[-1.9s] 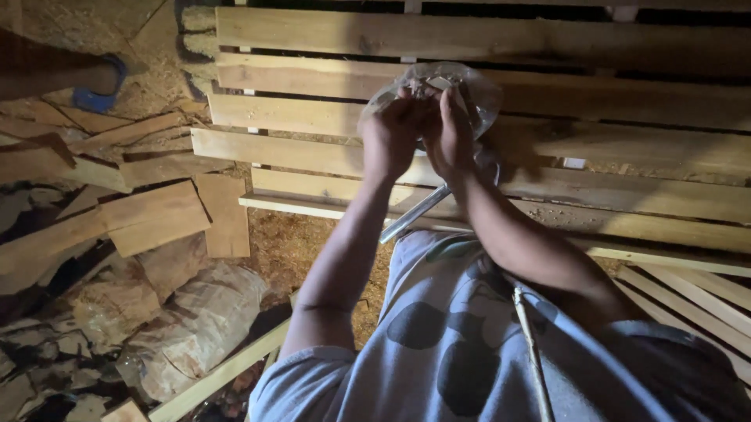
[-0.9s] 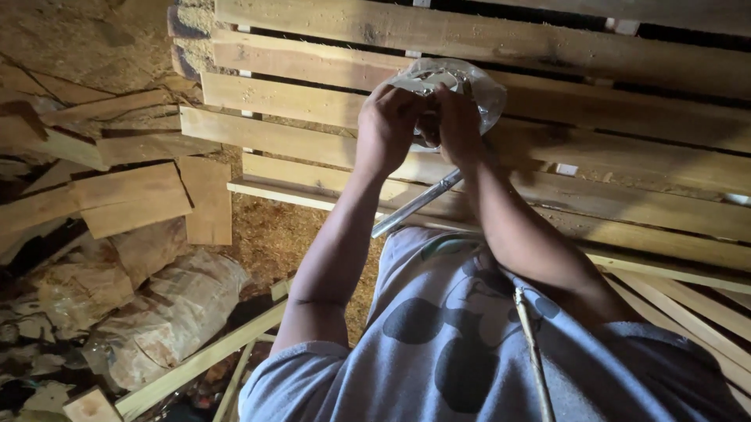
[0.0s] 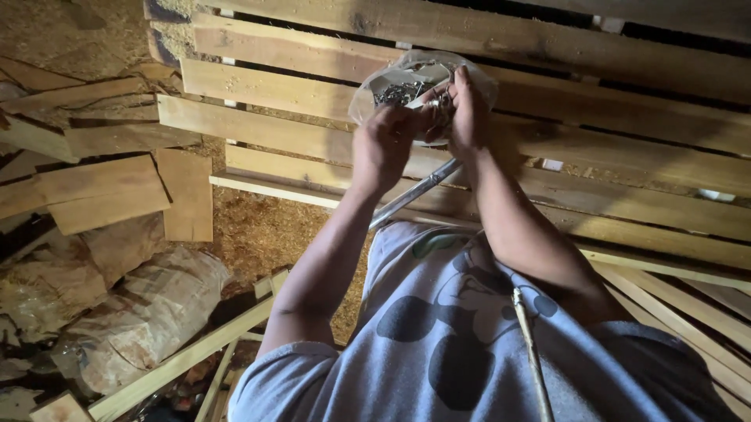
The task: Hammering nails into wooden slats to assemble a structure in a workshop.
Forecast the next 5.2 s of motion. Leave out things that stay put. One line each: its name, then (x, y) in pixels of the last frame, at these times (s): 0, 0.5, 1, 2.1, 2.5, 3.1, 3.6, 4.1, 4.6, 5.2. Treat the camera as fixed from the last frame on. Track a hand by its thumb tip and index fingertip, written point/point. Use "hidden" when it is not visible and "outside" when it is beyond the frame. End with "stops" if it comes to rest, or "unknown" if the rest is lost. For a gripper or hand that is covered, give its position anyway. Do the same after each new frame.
handful of small nails: (442, 105) (441, 110) (447, 111) (442, 104) (441, 104) (478, 104) (508, 104) (431, 128) (430, 130) hidden
left hand: (415, 118)/(416, 119) (419, 109)/(414, 109) (393, 100)/(389, 108) (430, 124)/(426, 107) (426, 116)/(421, 116) (438, 113)/(422, 111) (414, 106)/(397, 95) (422, 106)/(446, 91) (418, 102)/(455, 87) (499, 132)/(513, 123)
right hand: (461, 68)/(428, 96) (466, 70)/(417, 101) (471, 70)/(423, 100) (462, 71)/(436, 79) (468, 66)/(445, 87) (458, 91)/(454, 94) (514, 61)/(493, 86) (544, 88)/(462, 79) (570, 125)/(545, 115) (536, 152)/(529, 138)

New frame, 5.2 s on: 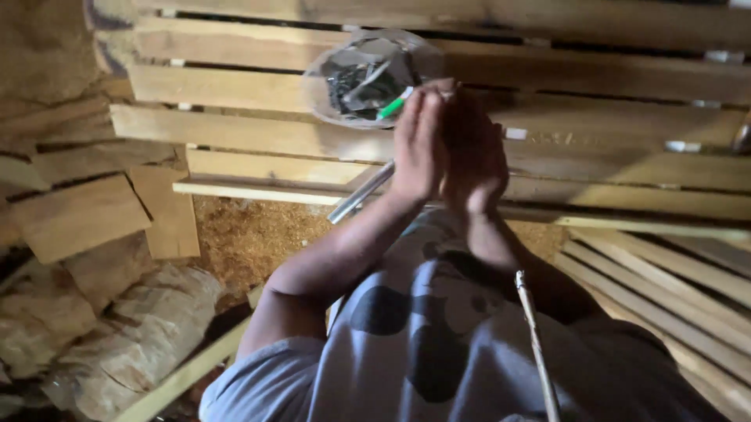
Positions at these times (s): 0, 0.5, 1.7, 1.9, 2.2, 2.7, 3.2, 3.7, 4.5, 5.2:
claw hammer with metal handle: (373, 184) (373, 184) (373, 184) (373, 184) (373, 184) (399, 155) (545, 66) (576, 49) (545, 28) outside
left hand: (434, 102)/(448, 91) (557, 162)/(569, 142) (560, 121)/(551, 120) (561, 119)/(550, 117) (545, 123)/(530, 115) (400, 174)/(387, 176) (544, 99)/(529, 112) (573, 80)/(549, 99) (552, 50)/(538, 80) (577, 1)/(558, 30)
right hand: (473, 118)/(467, 105) (485, 149)/(490, 139) (564, 131)/(566, 130) (560, 124)/(559, 126) (569, 105)/(562, 109) (582, 4)/(575, 11) (570, 12)/(564, 8) (591, 11)/(582, 28) outside outside

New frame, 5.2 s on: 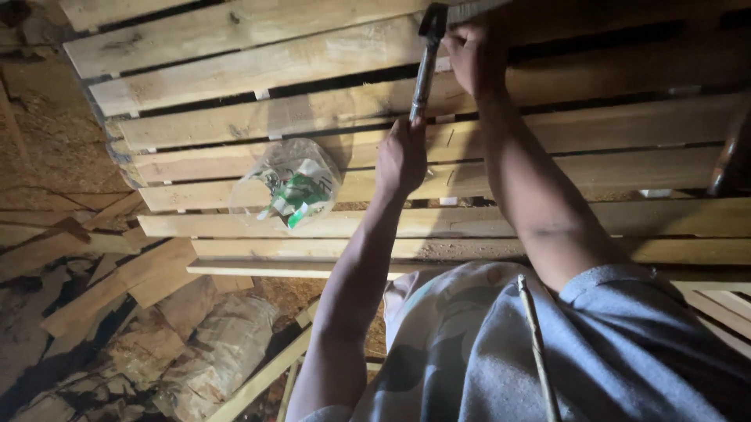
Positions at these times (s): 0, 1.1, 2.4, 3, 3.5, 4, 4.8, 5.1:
claw hammer with metal handle: (420, 94) (427, 101) (425, 57) (439, 67) (418, 73) (383, 74) (441, 96) (444, 90)
left hand: (418, 121)/(418, 140) (450, 128)/(449, 141) (424, 73)/(419, 87) (455, 79)/(446, 76) (450, 82)/(445, 90) (420, 62)/(419, 72) (465, 87)/(450, 95) (462, 91)/(444, 105)
right hand: (444, 38)/(446, 39) (456, 100)/(443, 102) outside/(446, 2) (514, 17)/outside (463, 69)/(446, 89) (467, 53)/(454, 57) (484, 41)/(450, 78) (473, 73)/(449, 102)

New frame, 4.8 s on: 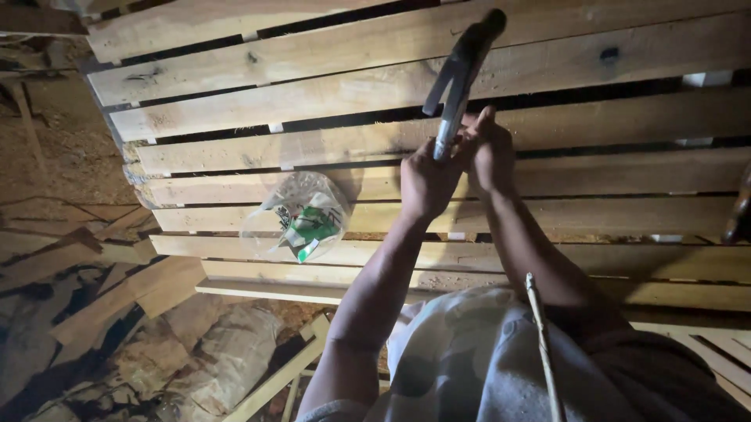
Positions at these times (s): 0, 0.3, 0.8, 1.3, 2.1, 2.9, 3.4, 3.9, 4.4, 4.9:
claw hammer with metal handle: (448, 127) (451, 121) (412, 108) (401, 67) (422, 52) (413, 115) stops
handful of small nails: hidden hidden hidden hidden hidden hidden hidden (378, 298) (326, 296) hidden
left hand: (471, 143)/(456, 147) (468, 147)/(449, 157) (452, 124)/(442, 138) (414, 90)/(411, 87) (424, 67)/(416, 73) outside (248, 237)/(234, 223) (285, 271)/(284, 268) (294, 317)/(287, 318) (300, 319)/(295, 313)
right hand: (490, 100)/(457, 132) (479, 129)/(455, 152) (446, 145)/(452, 136) outside outside (565, 91)/(550, 112) (509, 266)/(504, 271) (410, 282)/(369, 275) (330, 289)/(321, 278) (325, 292)/(317, 281)

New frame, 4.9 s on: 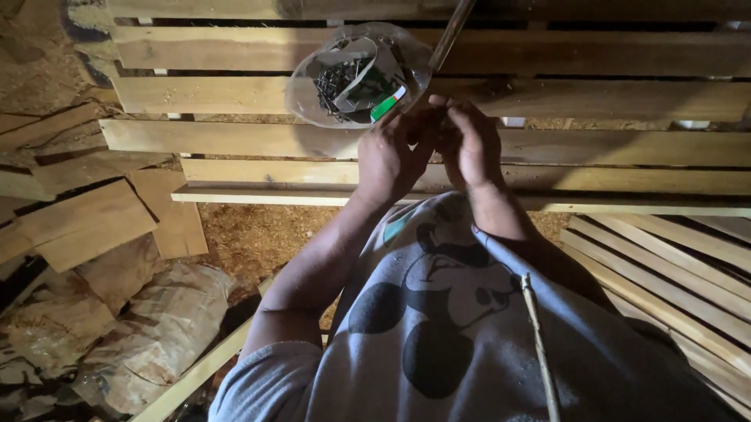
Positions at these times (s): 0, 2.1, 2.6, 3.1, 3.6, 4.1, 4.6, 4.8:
claw hammer with metal handle: (455, 23) outside outside outside (365, 1) (362, 10) (333, 1) outside
left hand: (435, 128)/(428, 119) outside outside outside outside outside outside outside
right hand: (450, 110)/(433, 102) outside outside unknown

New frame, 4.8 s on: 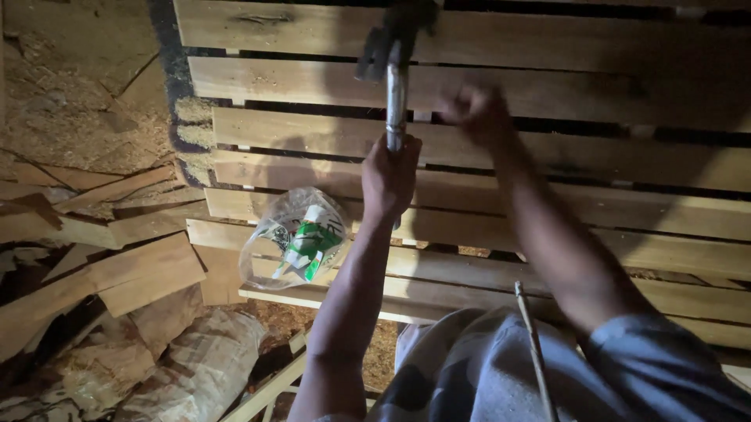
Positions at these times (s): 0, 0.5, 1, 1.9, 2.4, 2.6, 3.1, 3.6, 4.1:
claw hammer with metal handle: (395, 117) (407, 106) (405, 117) (428, 144) (393, 150) (394, 148) (405, 150) (398, 153) (429, 172)
left hand: (417, 144)/(410, 152) (410, 130)/(402, 144) (411, 137)/(404, 149) (445, 158)/(437, 170) (422, 158)/(421, 164) (412, 166)/(407, 171) (410, 170)/(402, 179) (406, 167)/(401, 173) (450, 182)/(440, 189)
right hand: (438, 92)/(450, 111) (433, 46)/(427, 49) (431, 42)/(430, 44) (440, 148)/(434, 167) (433, 134)/(430, 157) (435, 92)/(435, 99) (428, 94)/(431, 112) (427, 95)/(423, 96) (485, 170)/(419, 127)

